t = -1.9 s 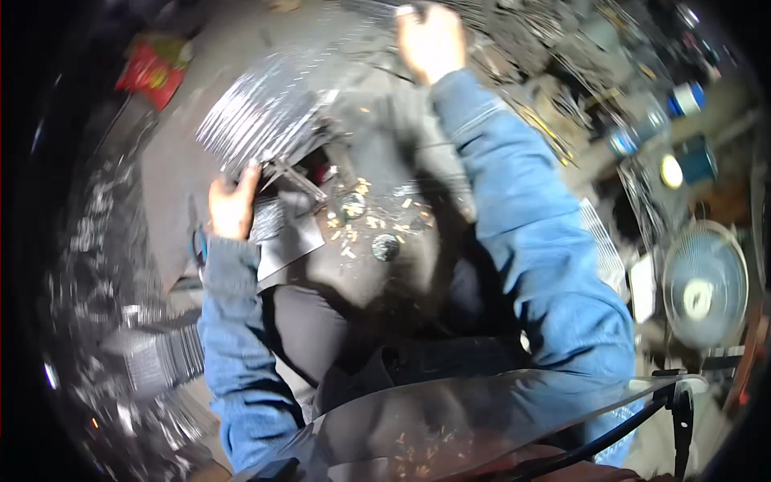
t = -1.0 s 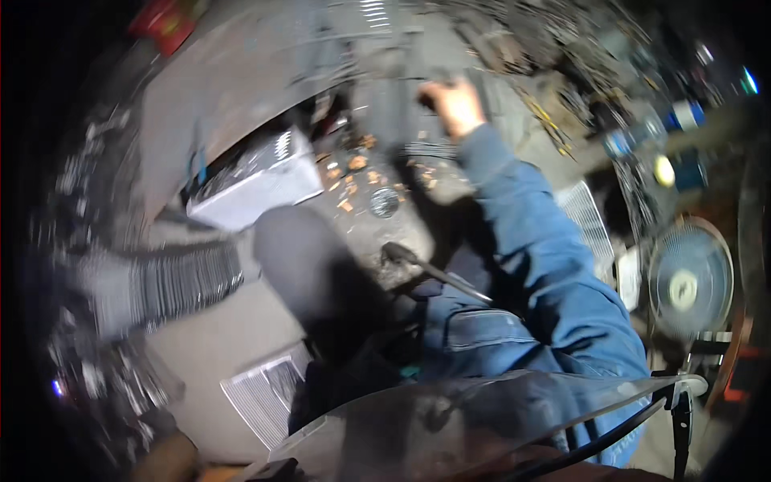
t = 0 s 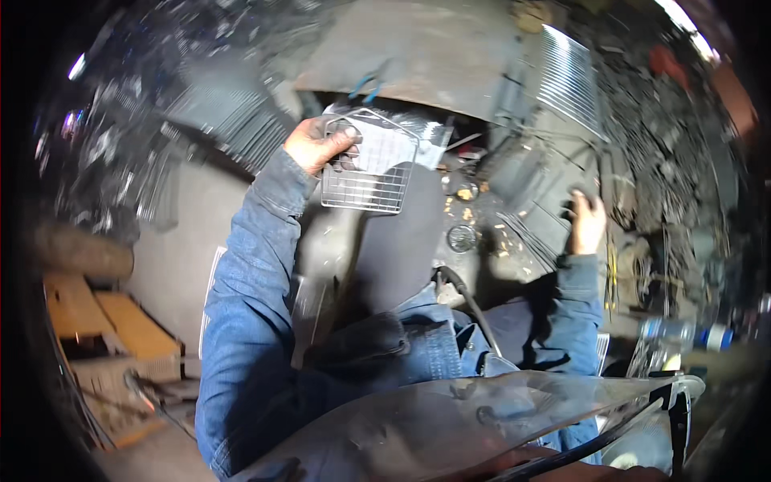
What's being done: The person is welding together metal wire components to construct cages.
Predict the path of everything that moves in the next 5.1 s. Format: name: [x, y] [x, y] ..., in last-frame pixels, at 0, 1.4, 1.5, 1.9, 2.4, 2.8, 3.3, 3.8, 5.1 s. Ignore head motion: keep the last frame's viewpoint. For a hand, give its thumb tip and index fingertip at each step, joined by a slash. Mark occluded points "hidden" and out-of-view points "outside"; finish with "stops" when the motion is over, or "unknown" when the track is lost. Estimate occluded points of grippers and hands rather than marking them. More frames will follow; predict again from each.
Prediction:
long wire cage body: [564, 82] [552, 98] [551, 97] [553, 97] [552, 97] [552, 97] stops
pentagonal wire end panel: [367, 163] [545, 136] [544, 136] [546, 135] [541, 135] [543, 136] [541, 136] stops
welding torch: [467, 301] hidden hidden hidden [513, 281] [594, 255] [585, 255] [582, 254] [579, 247]
left hand: [356, 132]/[357, 134] [547, 141]/[570, 113] [547, 141]/[570, 113] [544, 138]/[564, 110] [540, 132]/[561, 107] [538, 131]/[560, 105] [539, 133]/[559, 104] [535, 131]/[553, 102] [531, 125]/[549, 102]
right hand: [575, 195]/[575, 187] [567, 166]/[570, 164] [565, 167]/[566, 166] [492, 216]/[502, 221] [515, 290]/[528, 257] [596, 266]/[590, 253] [584, 268]/[578, 251] [581, 266]/[578, 248] [575, 265]/[576, 237]

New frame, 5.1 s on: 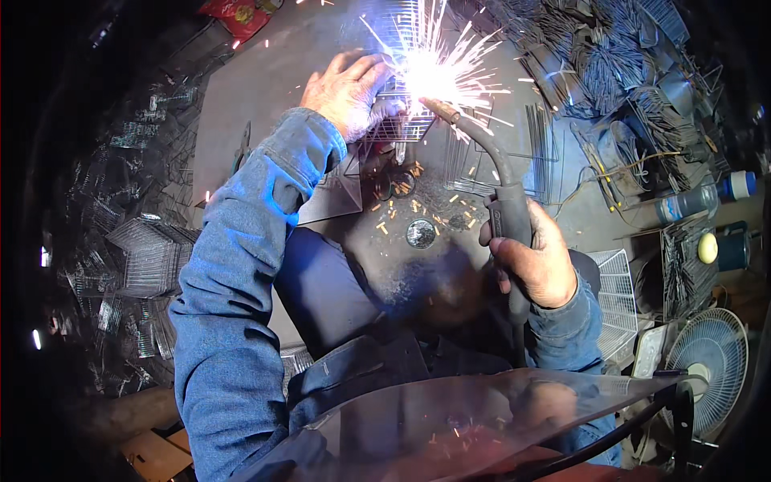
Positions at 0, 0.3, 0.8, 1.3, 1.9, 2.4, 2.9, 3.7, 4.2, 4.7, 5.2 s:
long wire cage body: [392, 58] [400, 53] [379, 38] [377, 39] [377, 40] [381, 46] [382, 45] [382, 44] [384, 47] [366, 32] [390, 53]
pentagonal wire end panel: [395, 111] [410, 107] [476, 55] [472, 49] [470, 46] [468, 44] [468, 45] [464, 44] hidden hidden hidden
welding torch: [511, 207] [543, 188] [557, 146] [526, 150] [521, 147] [548, 147] [513, 145] [506, 142] [493, 159] [477, 239] [453, 325]
left hand: [382, 107]/[386, 67] [412, 109]/[410, 60] [463, 66]/[492, 36] [464, 59]/[485, 26] [465, 34]/[458, 20] [445, 53]/[468, 3] [444, 54]/[451, 13] [435, 53]/[446, 14] [430, 51]/[433, 10] [313, 17]/[312, 13] [400, 43]/[372, 22]
right hand: [498, 248]/[491, 208] [533, 224]/[521, 187] [545, 153]/[538, 143] [517, 160]/[516, 148] [515, 156]/[512, 141] [541, 153]/[529, 149] [515, 148]/[497, 144] [508, 144]/[495, 147] [493, 168]/[500, 168] [569, 298]/[576, 304] [561, 324]/[570, 323]

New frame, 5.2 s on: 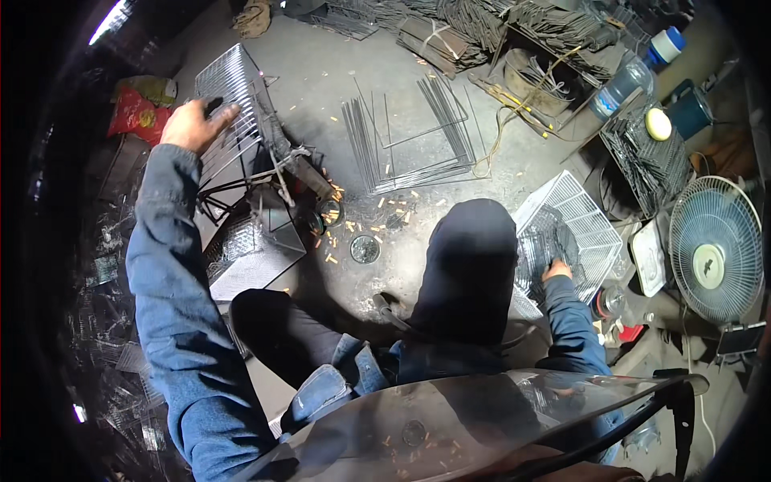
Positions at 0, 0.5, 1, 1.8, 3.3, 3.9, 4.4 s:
long wire cage body: [235, 120] [235, 119] [235, 119] [252, 131] [240, 123] stops
welding torch: [404, 323] [404, 323] [404, 323] [404, 323] hidden [375, 216] [355, 223]
rectangular wire panel: hidden [533, 149] [255, 177] [272, 169] [246, 181] [246, 189] [248, 188]
left hand: [234, 109]/[213, 102] [265, 191]/[265, 175] [220, 195]/[194, 171] [234, 191]/[221, 165] [245, 181]/[226, 131] stops
right hand: [544, 269]/[553, 263] [575, 149]/[566, 140] [287, 133]/[292, 136] [315, 142]/[322, 134] [367, 306]/[376, 296] [403, 266]/[378, 227] [381, 273]/[363, 225]

